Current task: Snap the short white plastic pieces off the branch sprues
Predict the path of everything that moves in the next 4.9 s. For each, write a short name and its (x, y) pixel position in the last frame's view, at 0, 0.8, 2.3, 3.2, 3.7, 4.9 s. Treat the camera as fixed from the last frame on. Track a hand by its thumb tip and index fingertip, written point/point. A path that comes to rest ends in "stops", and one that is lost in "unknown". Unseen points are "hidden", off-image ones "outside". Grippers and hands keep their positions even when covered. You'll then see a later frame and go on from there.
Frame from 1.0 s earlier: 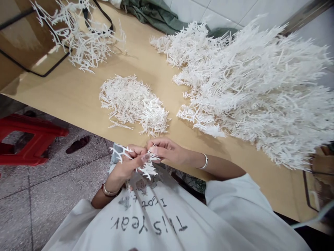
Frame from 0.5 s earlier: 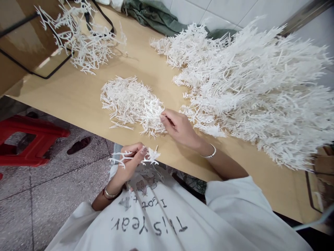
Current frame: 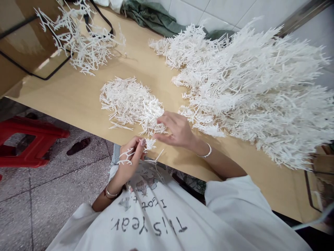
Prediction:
white plastic branch sprue: (134, 153) (135, 151) (131, 154) (130, 160) (133, 162) (121, 175)
left hand: (144, 142)/(144, 150) (146, 144)/(143, 153) (142, 144)/(139, 159) (151, 155)/(143, 168) (149, 155)/(137, 171) (140, 166)/(131, 187)
right hand: (151, 136)/(156, 124) (149, 145)/(157, 149) (147, 154)/(154, 157) (147, 151)/(157, 157) (152, 151)/(168, 157) (165, 118)/(169, 129)

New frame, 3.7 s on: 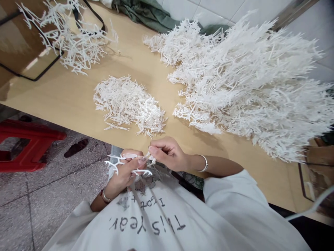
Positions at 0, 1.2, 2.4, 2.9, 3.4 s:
white plastic branch sprue: (129, 165) (117, 177) (133, 159) (127, 155) (118, 150)
left hand: (145, 156)/(134, 172) (137, 168)/(129, 189) (155, 159)/(149, 170) (139, 149)/(137, 165) (111, 134)/(122, 141)
right hand: (148, 152)/(165, 157) (160, 118)/(165, 128) (148, 155)/(158, 158) (162, 120)/(172, 129) (142, 157)/(140, 145)

